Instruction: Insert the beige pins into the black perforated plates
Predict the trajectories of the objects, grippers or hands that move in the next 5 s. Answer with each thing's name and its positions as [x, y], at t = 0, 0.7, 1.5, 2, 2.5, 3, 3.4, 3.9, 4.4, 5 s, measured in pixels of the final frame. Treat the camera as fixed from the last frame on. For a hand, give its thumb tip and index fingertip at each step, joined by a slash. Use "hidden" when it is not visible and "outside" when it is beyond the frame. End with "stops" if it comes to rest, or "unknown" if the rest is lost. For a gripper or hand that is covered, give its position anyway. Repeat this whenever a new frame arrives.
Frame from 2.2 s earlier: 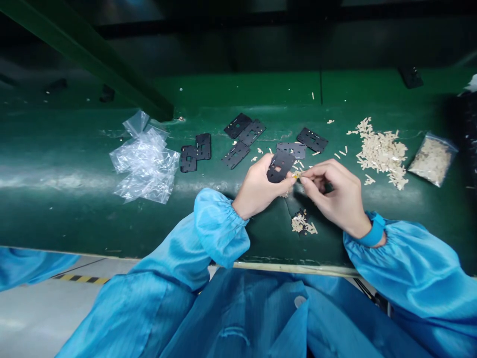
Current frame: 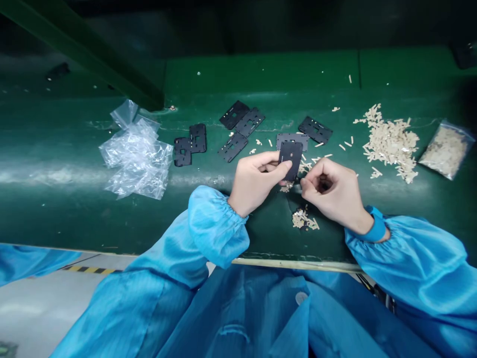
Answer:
small black strip with beige tabs: [297, 184] [297, 185] [298, 185] [303, 177] [308, 168] [306, 167] hidden hidden hidden [309, 173]
left hand: [294, 164]/[294, 160] [294, 167]/[294, 163] [296, 167]/[297, 162] [300, 165]/[299, 161] [297, 164]/[296, 162] [297, 162]/[296, 161] [299, 165]/[298, 162] [300, 166]/[299, 167] [297, 162]/[283, 158] [295, 162]/[276, 160]
right hand: [303, 183]/[311, 188] [302, 184]/[310, 188] [301, 182]/[310, 186] [301, 181]/[310, 185] [304, 178]/[311, 185] [303, 179]/[312, 188] [307, 178]/[309, 184] [310, 184]/[310, 183] [314, 167]/[311, 177] [319, 160]/[318, 172]

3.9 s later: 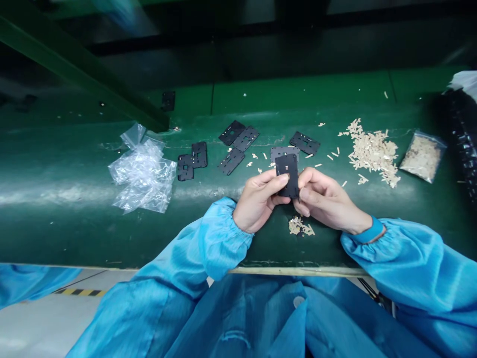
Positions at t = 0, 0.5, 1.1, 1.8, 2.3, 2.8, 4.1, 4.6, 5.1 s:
left hand: [290, 177]/[290, 178] [288, 173]/[277, 170] [287, 174]/[270, 171] [289, 176]/[271, 172] [290, 177]/[270, 175] [288, 173]/[270, 171] [290, 177]/[270, 177] stops
right hand: [300, 192]/[301, 191] [303, 177]/[302, 186] [307, 171]/[308, 181] [307, 174]/[313, 182] [306, 177]/[313, 186] [299, 182]/[305, 191] [305, 175]/[306, 183] [296, 183]/[302, 187] [301, 182]/[301, 183]

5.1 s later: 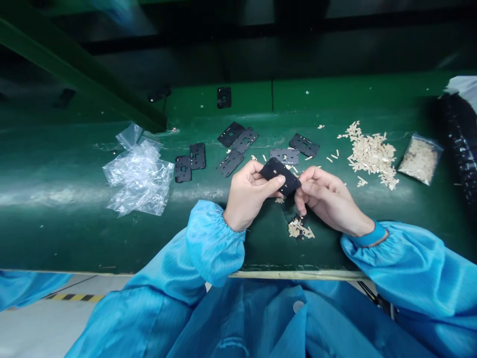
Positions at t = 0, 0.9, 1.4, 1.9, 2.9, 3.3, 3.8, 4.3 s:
black perforated plate: [281, 176] [292, 179] [336, 105] [356, 96] stops
black perforated plate: [224, 97] [224, 97] [224, 97] [244, 126] [284, 184] [285, 186] [272, 173] [276, 176]
small black strip with beige tabs: hidden hidden hidden hidden [298, 210] [296, 197] [292, 184] [293, 184]
left hand: [289, 177]/[270, 178] [288, 181]/[268, 179] [260, 128]/[258, 132] [245, 91]/[242, 89] [293, 192]/[291, 184] [300, 196]/[292, 188] [295, 182]/[281, 177] [290, 186]/[281, 178]
right hand: [301, 185]/[301, 186] [305, 190]/[310, 191] [326, 148]/[322, 147] [316, 163]/[312, 165] [300, 208]/[298, 213] [299, 195]/[293, 195] [293, 191]/[297, 184] [295, 188]/[298, 191]

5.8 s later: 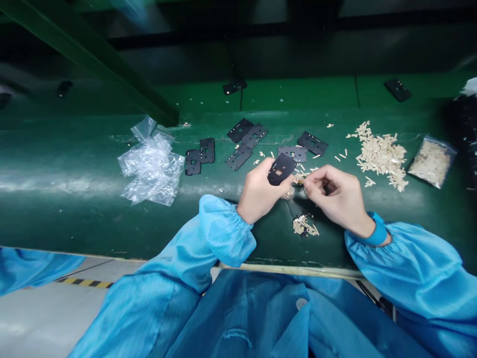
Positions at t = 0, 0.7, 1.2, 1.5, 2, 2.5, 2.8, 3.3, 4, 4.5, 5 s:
black perforated plate: [282, 169] [287, 173] [289, 174] [289, 175] [287, 171] [286, 168] [286, 171] [284, 166] [289, 168] [292, 170] [293, 170]
small black strip with beige tabs: [300, 180] [300, 183] [300, 181] [300, 179] [299, 177] [304, 178] [301, 182] [301, 179] [298, 190] stops
left hand: [289, 178]/[283, 174] [295, 185]/[290, 177] [292, 184]/[290, 173] [293, 185]/[291, 173] [287, 179]/[287, 164] [297, 182]/[290, 167] [295, 182]/[288, 175] [296, 173]/[290, 173] [289, 172]/[293, 169] [291, 173]/[295, 172] [292, 174]/[296, 173]
right hand: [307, 184]/[308, 186] [303, 188]/[306, 192] [299, 185]/[298, 187] [299, 187]/[300, 189] [306, 180]/[306, 181] [306, 177]/[307, 183] [303, 183]/[303, 186] [300, 179]/[306, 184] [302, 189]/[306, 189] stops

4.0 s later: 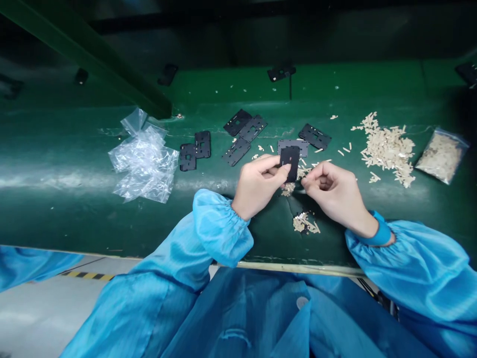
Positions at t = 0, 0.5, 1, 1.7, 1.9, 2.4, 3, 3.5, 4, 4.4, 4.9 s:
black perforated plate: [289, 163] [292, 165] [294, 165] [295, 166] [295, 167] [290, 164] [288, 160] [294, 163] [298, 168] [292, 159] [293, 160]
small black strip with beige tabs: [299, 186] [298, 187] [299, 186] hidden hidden hidden [305, 173] [307, 174] [307, 174] [308, 174] [310, 177]
left hand: [290, 168]/[294, 165] [292, 169]/[296, 168] [293, 170]/[297, 168] [295, 171]/[299, 169] [295, 171]/[300, 172] [293, 166]/[295, 168] [292, 161]/[292, 165] [295, 166]/[296, 166] [300, 171]/[301, 170] [295, 163]/[286, 159] [297, 165]/[280, 159]
right hand: [303, 185]/[307, 186] [303, 188]/[307, 189] [301, 187]/[305, 189] [299, 185]/[307, 188] [301, 185]/[306, 187] [298, 178]/[310, 184] [305, 173]/[311, 179] [305, 177]/[310, 184] [307, 182]/[310, 187] [314, 168]/[312, 176] [313, 169]/[318, 178]

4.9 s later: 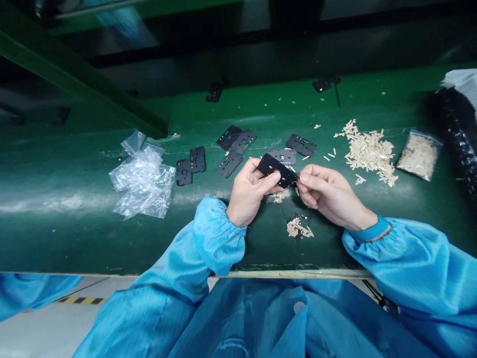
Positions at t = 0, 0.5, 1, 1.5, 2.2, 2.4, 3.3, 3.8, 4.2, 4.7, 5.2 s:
black perforated plate: [277, 170] [280, 173] [279, 173] [287, 182] [272, 157] [273, 119] [291, 106] stops
black perforated plate: [231, 165] [231, 165] [231, 165] [231, 165] [231, 165] [238, 165] [282, 165] [282, 176] [288, 184] [281, 176] [279, 175]
small black strip with beige tabs: hidden hidden hidden hidden hidden hidden hidden [307, 216] [303, 201] [298, 183] [295, 186]
left hand: [283, 173]/[269, 169] [285, 175]/[271, 173] [284, 174]/[272, 172] [292, 182]/[278, 179] [279, 155]/[270, 154] [277, 121]/[272, 117] [286, 158]/[281, 161] [287, 174]/[285, 173] [300, 197]/[298, 185] [299, 189]/[290, 174] [297, 188]/[286, 178]
right hand: [298, 176]/[304, 184] [297, 177]/[306, 187] [298, 178]/[303, 185] [300, 174]/[306, 186] [288, 181]/[291, 174] [294, 174]/[293, 172] [310, 209]/[311, 212] [312, 216]/[314, 220] [305, 204]/[311, 207] [297, 181]/[303, 188] [295, 186]/[300, 190]

